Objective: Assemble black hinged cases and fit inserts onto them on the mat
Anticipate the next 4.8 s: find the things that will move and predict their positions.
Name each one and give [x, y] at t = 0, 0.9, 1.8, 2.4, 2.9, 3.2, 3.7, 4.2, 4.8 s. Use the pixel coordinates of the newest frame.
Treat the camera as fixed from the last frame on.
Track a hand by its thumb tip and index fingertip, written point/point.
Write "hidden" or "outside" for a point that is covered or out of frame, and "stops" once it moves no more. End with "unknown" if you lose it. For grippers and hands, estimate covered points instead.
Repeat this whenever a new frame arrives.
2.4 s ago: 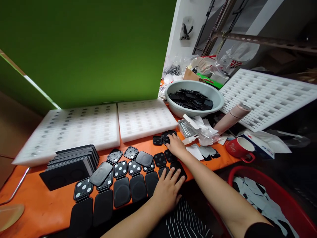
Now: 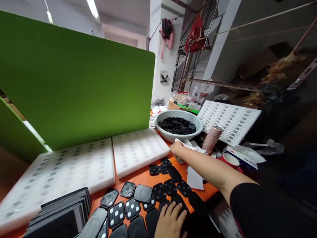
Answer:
black hinged case: [170, 169] [170, 166] [170, 165] [167, 164] [165, 165] [163, 166] [165, 167] stops
black hinged case: [173, 193] [173, 193] [174, 186] [170, 187] [169, 186] [168, 185] [169, 187] [166, 188] [166, 188]
black hinged case: [189, 194] [189, 194] [184, 185] [181, 185] [177, 185] stops
left hand: [186, 233]/[187, 211] [189, 227]/[188, 206] [189, 216]/[181, 194] [196, 218]/[188, 193] [196, 219]/[188, 194] [196, 217]/[188, 193] [195, 217]/[187, 195] [183, 217]/[183, 201] [135, 196]/[136, 181]

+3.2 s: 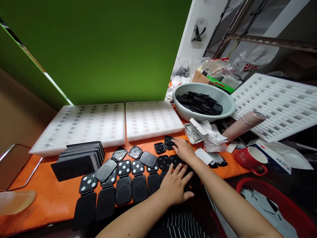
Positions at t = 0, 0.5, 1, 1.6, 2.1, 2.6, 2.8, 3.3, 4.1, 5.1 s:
black hinged case: [113, 161] [113, 161] [113, 161] [111, 162] [113, 162] [119, 156] [117, 155] [127, 154] stops
black hinged case: [142, 156] [142, 156] [142, 156] [143, 154] [145, 149] [144, 149] [143, 149] [148, 149] stops
left hand: [196, 195]/[193, 173] [196, 195]/[191, 174] [184, 191]/[187, 179] [141, 161]/[144, 149] [145, 153]/[143, 144] [126, 156]/[125, 148] [118, 162]/[116, 152] [122, 159]/[127, 147] [138, 162]/[142, 156] [169, 191]/[172, 179]
right hand: [174, 146]/[171, 141] [180, 145]/[177, 141] [192, 144]/[193, 140] [170, 151]/[166, 150] [160, 149]/[157, 144] [159, 149]/[155, 145] [149, 152]/[145, 147] [151, 151]/[147, 146] [212, 185]/[212, 184] [182, 185]/[178, 184]

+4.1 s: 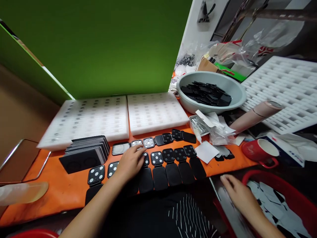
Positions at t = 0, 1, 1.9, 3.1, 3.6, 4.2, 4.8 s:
silver stack of small disc inserts: hidden [186, 174] hidden hidden [171, 154] [171, 152] [173, 143]
left hand: [143, 155]/[147, 149] [175, 182]/[178, 172] [181, 188]/[178, 168] stops
right hand: [218, 177]/[218, 176] [188, 178]/[183, 176] unknown

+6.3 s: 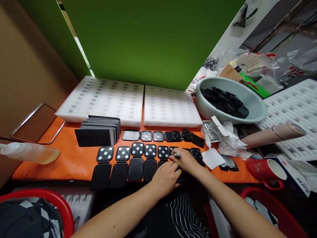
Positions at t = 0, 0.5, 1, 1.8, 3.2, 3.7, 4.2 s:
silver stack of small disc inserts: [176, 155] [180, 145] [182, 149] [180, 147] [178, 151] [183, 157] [183, 155]
right hand: [171, 156]/[173, 158] [172, 151]/[176, 154] [176, 149]/[179, 150] [177, 149]/[178, 151] [173, 159]/[176, 158] [177, 157]/[180, 159] [178, 156]/[179, 159]

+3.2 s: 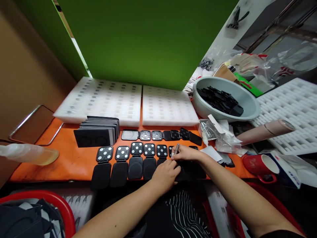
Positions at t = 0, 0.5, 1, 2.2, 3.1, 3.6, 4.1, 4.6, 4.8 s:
silver stack of small disc inserts: [177, 149] [181, 155] [181, 153] [189, 152] [187, 150] [186, 148] [187, 150] [187, 149] [192, 149]
left hand: [177, 183]/[180, 169] [177, 183]/[180, 170] [177, 183]/[180, 169] [194, 187]/[195, 171] stops
right hand: [172, 157]/[175, 156] [176, 155]/[179, 157] [177, 155]/[178, 157] [186, 153]/[187, 155] [181, 151]/[182, 152] [182, 150]/[183, 151] [182, 150]/[184, 152] [183, 151]/[185, 153] [186, 154]/[188, 154]

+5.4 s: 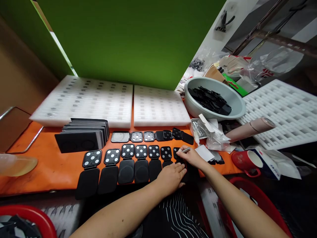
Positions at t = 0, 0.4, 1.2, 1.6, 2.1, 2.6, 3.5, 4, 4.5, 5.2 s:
silver stack of small disc inserts: [185, 151] [183, 151] [183, 154] [180, 155] [184, 150] [187, 149] [182, 152] [194, 148] [185, 148] [185, 156]
right hand: [177, 153]/[180, 155] [177, 153]/[178, 155] [177, 154]/[179, 157] [175, 158]/[175, 156] [178, 156]/[180, 156] [182, 149]/[183, 152] [179, 152]/[179, 154] [183, 150]/[185, 151] [180, 149]/[182, 151] [181, 155]/[183, 158]

